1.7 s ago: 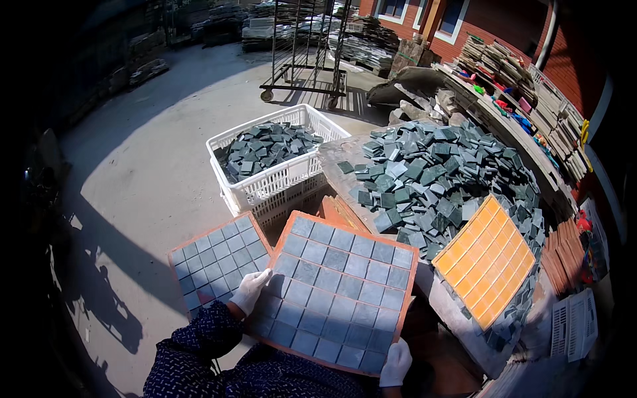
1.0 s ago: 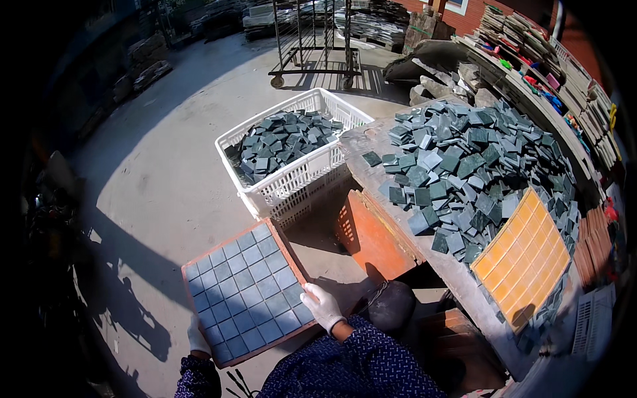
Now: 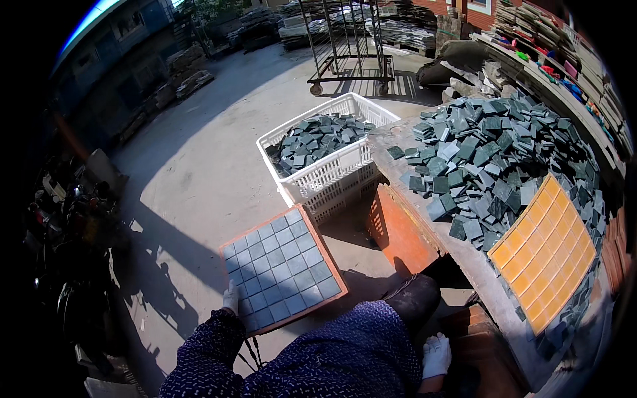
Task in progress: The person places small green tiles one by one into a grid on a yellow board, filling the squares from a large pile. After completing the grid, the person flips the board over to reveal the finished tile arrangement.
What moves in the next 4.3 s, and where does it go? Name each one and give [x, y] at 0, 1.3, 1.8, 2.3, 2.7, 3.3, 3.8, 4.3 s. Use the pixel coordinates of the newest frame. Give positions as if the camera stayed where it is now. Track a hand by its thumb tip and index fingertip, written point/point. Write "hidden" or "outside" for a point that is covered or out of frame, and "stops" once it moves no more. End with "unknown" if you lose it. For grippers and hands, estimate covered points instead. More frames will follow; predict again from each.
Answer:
orange tray filled with tiles: [282, 271] [310, 251] stops
yellow grid board: [542, 253] [515, 297] [454, 335] [464, 323] [457, 327] stops
bunch of green tiles: hidden hidden hidden hidden [532, 251] [529, 265] [522, 278] [497, 311]
left hand: [230, 279]/[232, 283] [427, 268]/[433, 269] [409, 309]/[421, 302] [464, 247]/[475, 219] [516, 223]/[515, 189] [524, 237]/[527, 210] [522, 267]/[529, 252] [471, 336]/[490, 320]
right hand: [446, 338]/[440, 335] [482, 350]/[484, 339] outside/[426, 393] [506, 358]/[511, 348] [559, 262]/[575, 258] [556, 268]/[572, 264] [533, 277]/[540, 267] [480, 342]/[503, 324]

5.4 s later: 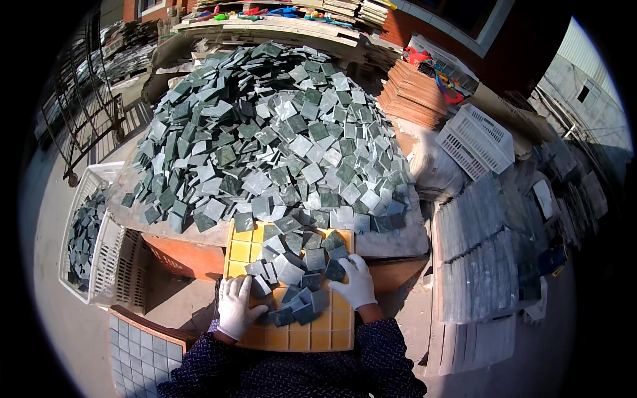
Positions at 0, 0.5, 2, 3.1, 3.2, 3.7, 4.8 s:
small green square tile: [334, 271] [354, 311] [330, 334] [344, 338] [343, 338] [338, 339] hidden
small green square tile: [261, 287] [255, 290] [120, 243] hidden hidden hidden hidden
small green square tile: hidden hidden [275, 311] [277, 318] [270, 318] [234, 332] hidden
small green square tile: hidden hidden hidden [305, 314] [305, 314] [305, 314] [319, 340]
left hand: [261, 307]/[248, 277] [253, 303]/[245, 281] [116, 248]/[120, 244] [272, 325]/[274, 310] [263, 323]/[266, 309] [236, 340]/[233, 319] [261, 337]/[257, 314]
right hand: [333, 283]/[344, 258] [348, 322]/[357, 303] [343, 307]/[340, 298] [347, 345]/[344, 329] [347, 345]/[344, 329] [332, 347]/[340, 324] [321, 352]/[321, 332]

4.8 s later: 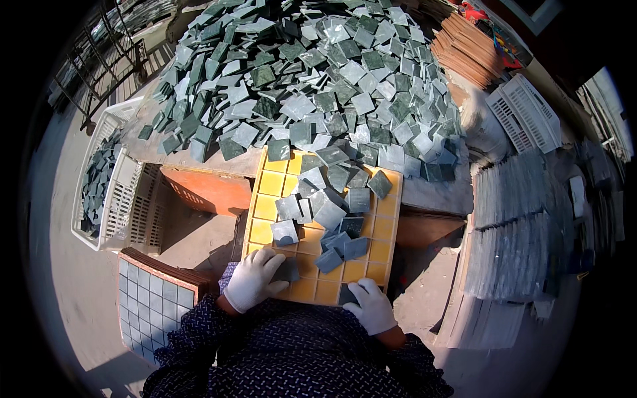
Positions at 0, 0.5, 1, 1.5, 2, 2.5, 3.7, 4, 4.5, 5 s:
small green square tile: [287, 270] [274, 277] [278, 284] [281, 287] hidden hidden hidden [275, 283] stops
small green square tile: [355, 249] [351, 248] [329, 291] stops
small green square tile: [329, 261] [329, 261] [329, 261] [329, 261] [329, 261] hidden [303, 286] stops
small green square tile: hidden hidden [343, 244] [343, 244] [343, 244] [337, 250] [331, 272] stops
small green square tile: hidden hidden hidden hidden hidden hidden [331, 247] [331, 247] [331, 247] [319, 256]
left hand: [283, 286]/[282, 258] [267, 288]/[270, 271] [274, 295]/[274, 270] [273, 299]/[280, 274] [305, 292]/[311, 267] [322, 268]/[330, 251] [297, 299]/[304, 272] [301, 302]/[308, 278] [304, 304]/[313, 285] [323, 251]/[336, 232]
right hand: [346, 307]/[350, 285] [355, 259]/[355, 234] [332, 302]/[339, 278] [329, 304]/[332, 284] [329, 309]/[334, 303] [326, 302]/[331, 281] [333, 284]/[340, 261] [329, 278]/[340, 255] [342, 271]/[349, 251] [355, 239]/[360, 215]

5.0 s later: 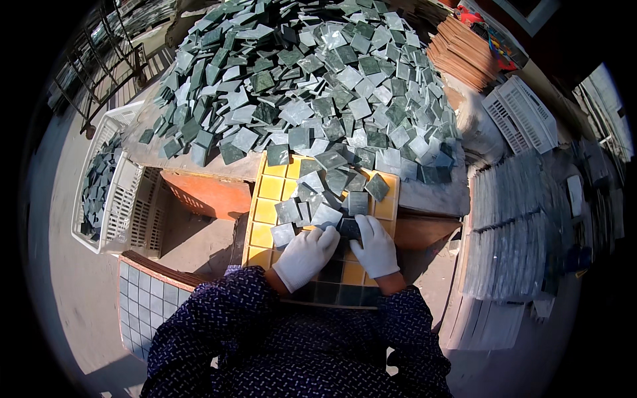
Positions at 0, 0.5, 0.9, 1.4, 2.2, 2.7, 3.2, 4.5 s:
small green square tile: [318, 258] [307, 267] stops
small green square tile: [350, 229] [343, 248] [355, 266] [351, 272] stops
small green square tile: hidden hidden [337, 244] [337, 244] [339, 243] [377, 272] [373, 276] hidden
small green square tile: [326, 217] [319, 240] [319, 240] [319, 240] [319, 240] [318, 249] [314, 246] [287, 267]
small green square tile: hidden [336, 223] [336, 223] [336, 223] [336, 223] [336, 223] [336, 223] [333, 248]
left hand: [322, 253]/[334, 235] [294, 279]/[303, 252] [293, 283]/[302, 254] [300, 283]/[308, 257] [306, 281]/[310, 263] [311, 243]/[315, 237] [312, 264]/[312, 235] [284, 278]/[281, 259]
right hand: [353, 242]/[358, 218] [351, 256]/[352, 246] [360, 273]/[358, 255] [350, 286]/[353, 264] [336, 254]/[345, 233] [377, 286]/[382, 274] [379, 287]/[375, 268] [336, 262]/[340, 238]

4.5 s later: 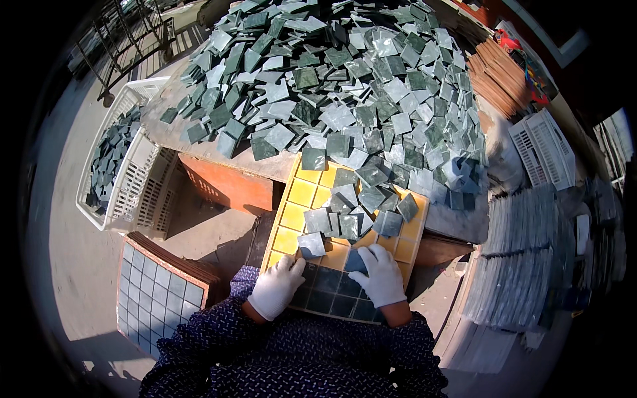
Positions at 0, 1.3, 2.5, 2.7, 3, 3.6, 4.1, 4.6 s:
small green square tile: [312, 246] [279, 262] stops
small green square tile: [349, 226] [349, 226] [352, 226] [369, 237] [343, 256] [335, 257] stops
small green square tile: [317, 221] [317, 221] [317, 221] [317, 221] [317, 221] [313, 224] [302, 221] [288, 243]
left hand: [301, 284]/[301, 264] [275, 275]/[279, 248] [280, 281]/[285, 250] [297, 286]/[303, 251] [292, 275]/[294, 240] [301, 227]/[305, 209] [301, 239]/[304, 203] [282, 259]/[290, 230]
right hand: [356, 274]/[364, 251] [358, 275]/[364, 252] [353, 241]/[356, 214] [364, 249]/[376, 222] [352, 261]/[352, 248] [336, 273]/[340, 262] [329, 236]/[331, 217] [332, 230]/[336, 220]

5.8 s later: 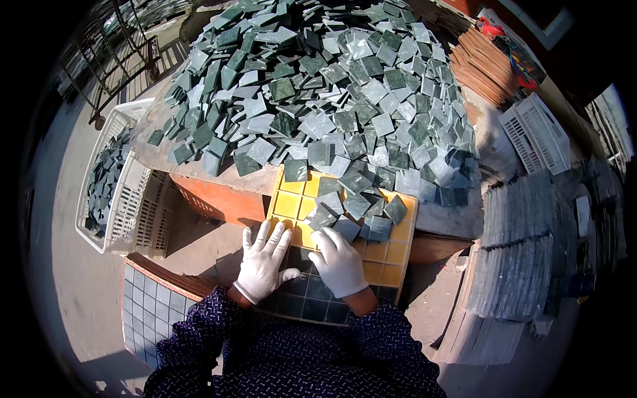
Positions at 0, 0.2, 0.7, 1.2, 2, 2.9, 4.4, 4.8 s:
small green square tile: [345, 230] [343, 232] [395, 265] [385, 275] [389, 275] [389, 275] [389, 275] hidden
small green square tile: [320, 218] [327, 226] [357, 270] [367, 272] stops
small green square tile: [395, 209] [395, 209] [395, 209] [395, 209] [395, 209] [399, 251] hidden hidden
small green square tile: [378, 229] [378, 229] [378, 229] [378, 229] [378, 229] [368, 256] [372, 248] hidden
small green square tile: hidden hidden hidden hidden [362, 226] [362, 226] [359, 221] [347, 225]
left hand: [299, 271]/[288, 230] [314, 245]/[324, 211] [349, 283]/[359, 252] [355, 282]/[367, 259] [366, 266]/[375, 246] [361, 258]/[365, 249] [351, 222]/[351, 212] [343, 253]/[344, 222]
right hand: [312, 255]/[319, 232] [341, 244]/[352, 217] [399, 258]/[397, 249] [383, 279]/[386, 267] [372, 274]/[403, 244] [395, 261]/[396, 240] [373, 247]/[380, 233] [357, 233]/[377, 211]

